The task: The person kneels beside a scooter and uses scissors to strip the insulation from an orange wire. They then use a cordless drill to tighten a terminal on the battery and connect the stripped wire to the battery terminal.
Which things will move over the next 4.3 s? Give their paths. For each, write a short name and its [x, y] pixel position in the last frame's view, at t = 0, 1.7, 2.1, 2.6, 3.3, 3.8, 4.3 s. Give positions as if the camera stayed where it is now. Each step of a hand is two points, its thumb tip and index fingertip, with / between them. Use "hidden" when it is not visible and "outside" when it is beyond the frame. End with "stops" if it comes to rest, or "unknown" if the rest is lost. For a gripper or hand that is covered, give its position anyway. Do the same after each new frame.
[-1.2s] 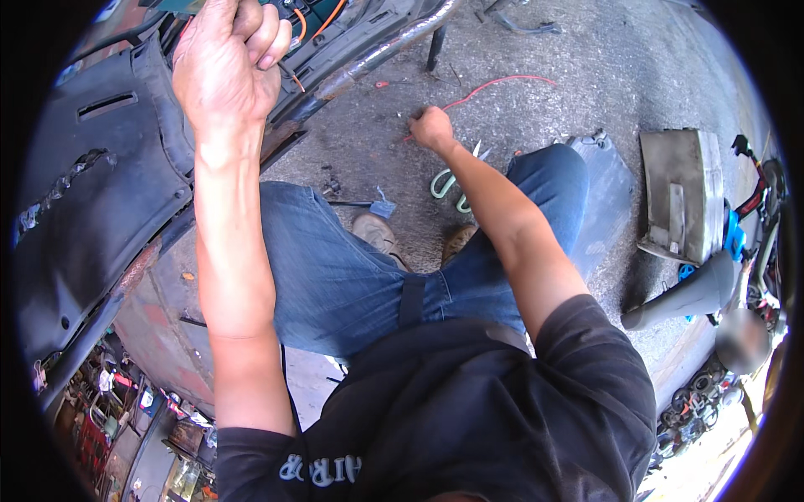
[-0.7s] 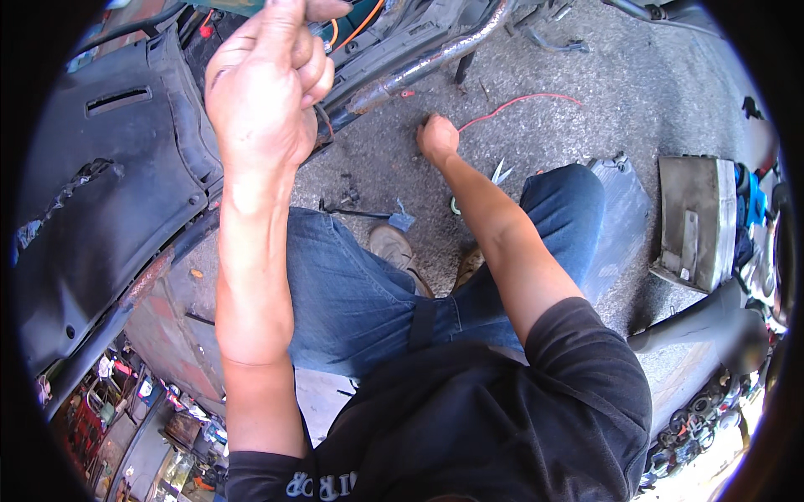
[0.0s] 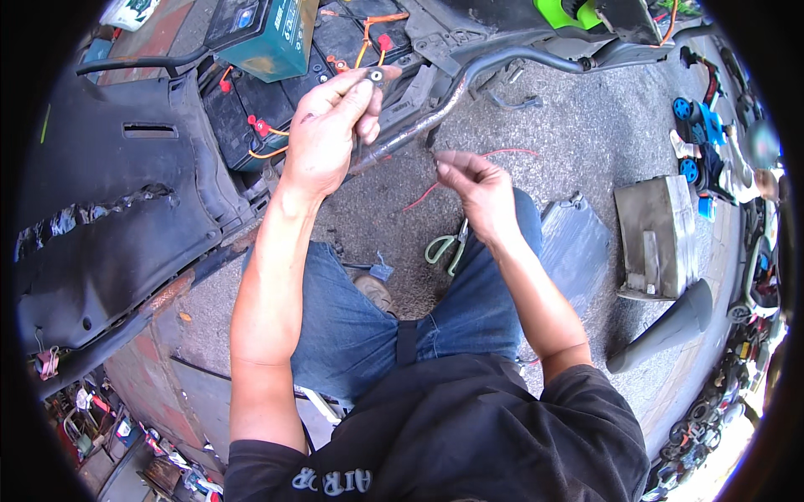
white and black cordless drill: hidden hidden hidden [508, 249] [565, 242] [497, 214] [494, 208]
short black wire with ring terminal: [372, 83] [427, 104] [413, 104] [391, 103] [393, 93] [384, 77] [390, 79]
small metal screw: hidden [435, 99] [427, 96] [415, 92] [398, 87] [385, 73] [392, 74]
left hand: [369, 82]/[395, 72] [428, 117]/[436, 92] [440, 123]/[451, 103] [390, 92]/[402, 79] [395, 95]/[399, 79] [386, 83]/[386, 63] [392, 85]/[393, 60]
right hand: [440, 168]/[436, 156] [438, 105]/[442, 100] [463, 110]/[442, 109] [520, 291]/[544, 278] [541, 260]/[548, 249] [456, 233]/[461, 228] [456, 224]/[462, 218]

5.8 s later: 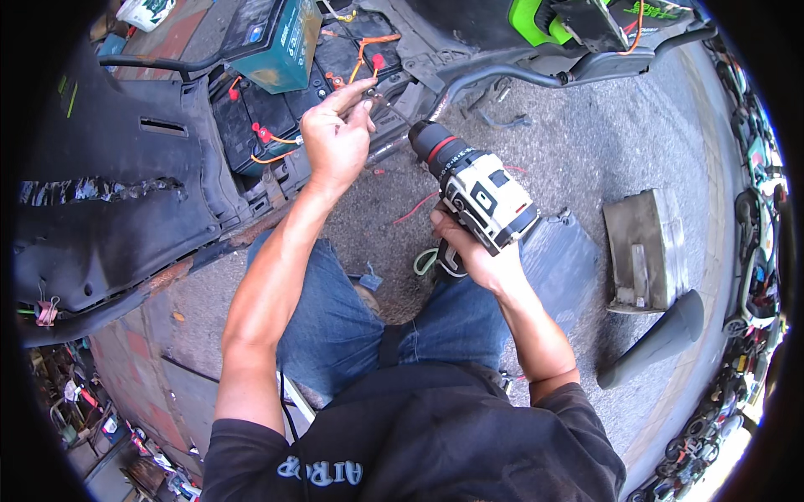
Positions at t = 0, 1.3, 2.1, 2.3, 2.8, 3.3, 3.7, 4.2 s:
white and black cordless drill: [477, 191] [460, 196] [457, 189] [455, 188] [457, 184] [461, 117] outside outside
short black wire with ring terminal: [369, 95] [360, 92] [360, 90] [357, 89] [356, 89] [326, 68] [285, 28] [286, 25]
small metal screw: [372, 92] [365, 91] [366, 87] [363, 86] [360, 86] [317, 64] [252, 27] [237, 34]
left hand: [367, 103]/[372, 83] [361, 98]/[362, 85] [362, 97]/[360, 77] [362, 98]/[358, 77] [360, 98]/[356, 77] [329, 81]/[327, 55] [285, 30]/[285, 23] [283, 29]/[289, 24]
right hand: [432, 223]/[437, 208] [424, 219]/[426, 197] [424, 211]/[426, 193] [422, 212]/[423, 193] [417, 211]/[422, 189] [427, 167]/[420, 127] outside outside

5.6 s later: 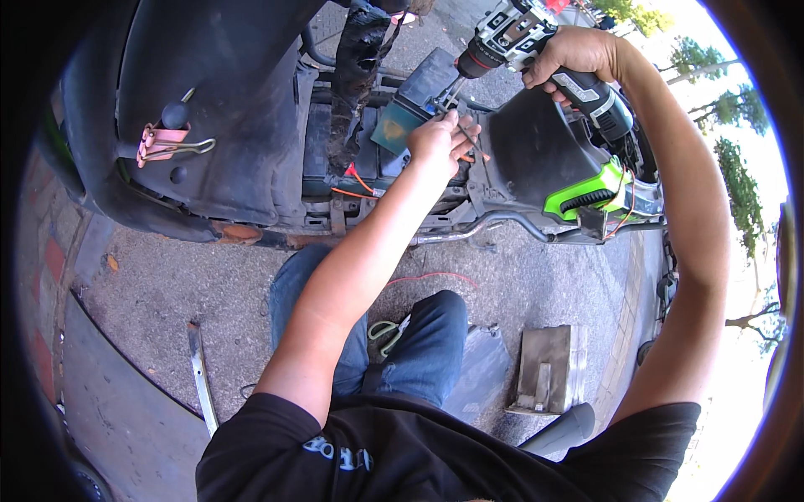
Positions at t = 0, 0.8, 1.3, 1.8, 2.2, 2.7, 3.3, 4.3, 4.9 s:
white and black cordless drill: [513, 35] [503, 31] [507, 33] [568, 283] [441, 347] [429, 376] hidden hidden hidden
short black wire with ring terminal: [466, 133] [476, 122] [477, 122] [458, 116] [451, 117] [457, 115] [483, 126] [486, 119] [468, 113]
left hand: [450, 112]/[459, 114] [453, 108]/[460, 108] [450, 105]/[460, 108] [470, 118]/[474, 123] [463, 128]/[466, 130] [459, 128]/[463, 134] [476, 127]/[489, 117] [479, 118]/[487, 114] [483, 115]/[477, 113]
right hand: [526, 82]/[530, 82] [532, 78]/[530, 71] [540, 76]/[521, 63] [547, 309]/[559, 280] [436, 359]/[447, 359] [432, 366]/[435, 363] [490, 146]/[490, 140] [482, 121]/[472, 109] [479, 128]/[469, 116]

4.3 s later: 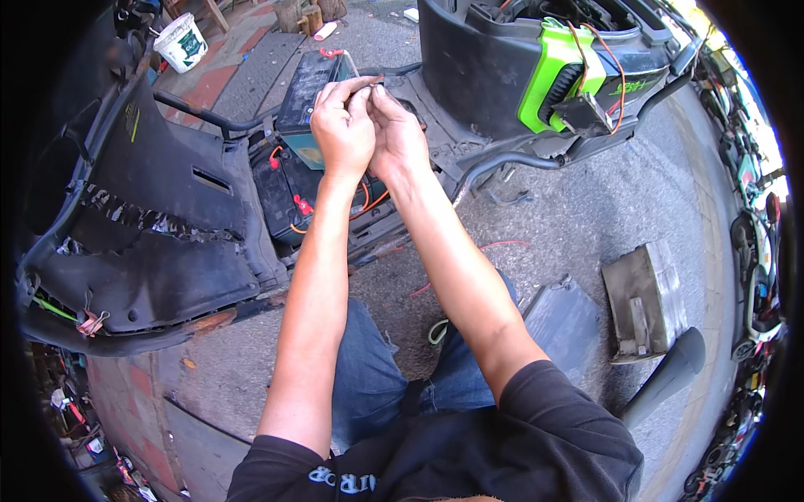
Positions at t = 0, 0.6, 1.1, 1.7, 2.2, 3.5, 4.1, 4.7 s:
short black wire with ring terminal: [374, 85] [349, 96] stops
black lead with bare copper tip: hidden hidden hidden [375, 126] [389, 118] stops
left hand: [367, 90]/[372, 80] [369, 84]/[365, 87] [332, 91]/[346, 99] [376, 131]/[376, 122] [393, 122]/[387, 110] [390, 116]/[384, 113] [390, 116]/[385, 113] [383, 117]/[379, 115]
right hand: [382, 89]/[365, 85] [377, 99]/[364, 94] [400, 108]/[399, 103] [379, 126]/[376, 122] [390, 114]/[388, 114] [392, 108]/[390, 115] [386, 105]/[391, 111] [395, 86]/[400, 76]

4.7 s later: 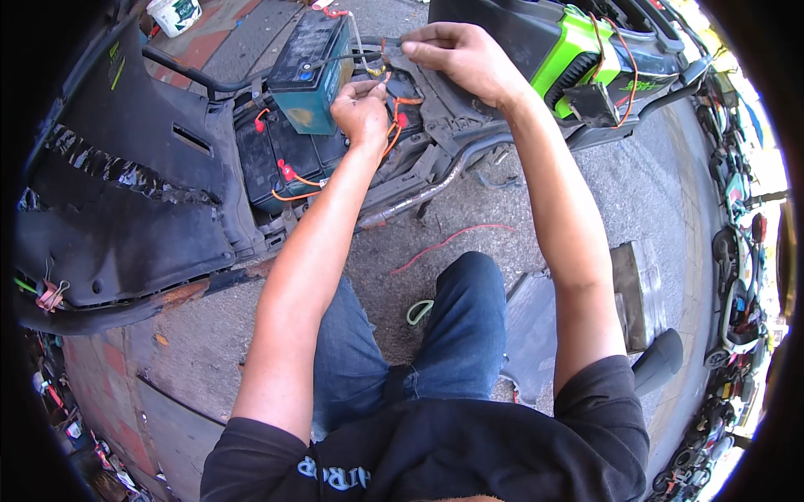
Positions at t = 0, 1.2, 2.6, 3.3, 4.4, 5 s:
right hand: [402, 50]/[406, 42] [387, 66]/[376, 60] [378, 69]/[380, 63] [381, 64]/[388, 60] stops

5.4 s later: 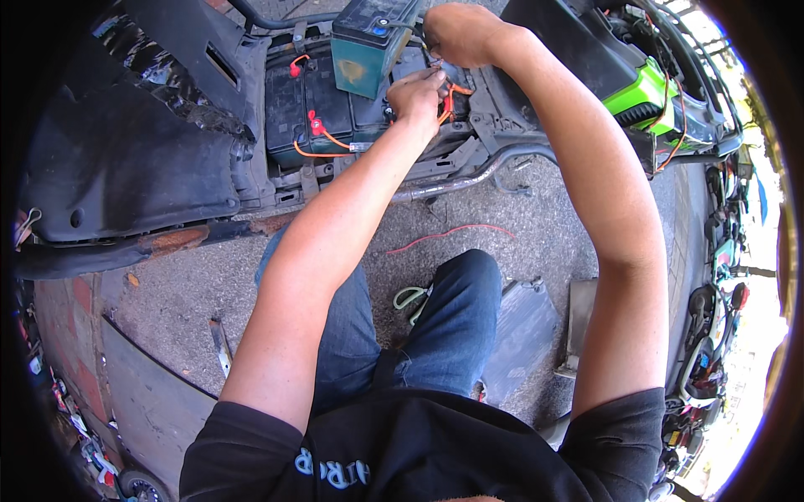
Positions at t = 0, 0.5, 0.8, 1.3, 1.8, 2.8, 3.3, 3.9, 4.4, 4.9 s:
black lead with bare copper tip: [440, 67] [440, 68] [437, 67] [430, 71] [422, 72] [429, 71] [429, 74] [432, 73] stops
left hand: [444, 72]/[441, 67] [444, 74]/[441, 69] [441, 73]/[439, 69] [433, 77]/[432, 75] [425, 75]/[424, 74] [428, 73]/[426, 72] [431, 74]/[430, 74] stops
right hand: [444, 48]/[449, 44] [443, 47]/[448, 43] [442, 55]/[446, 49] [440, 57]/[442, 43] [443, 63]/[444, 57] [449, 57]/[449, 50] [442, 56]/[449, 54] [434, 59]/[444, 54] [437, 57]/[448, 58] [455, 84]/[455, 75]

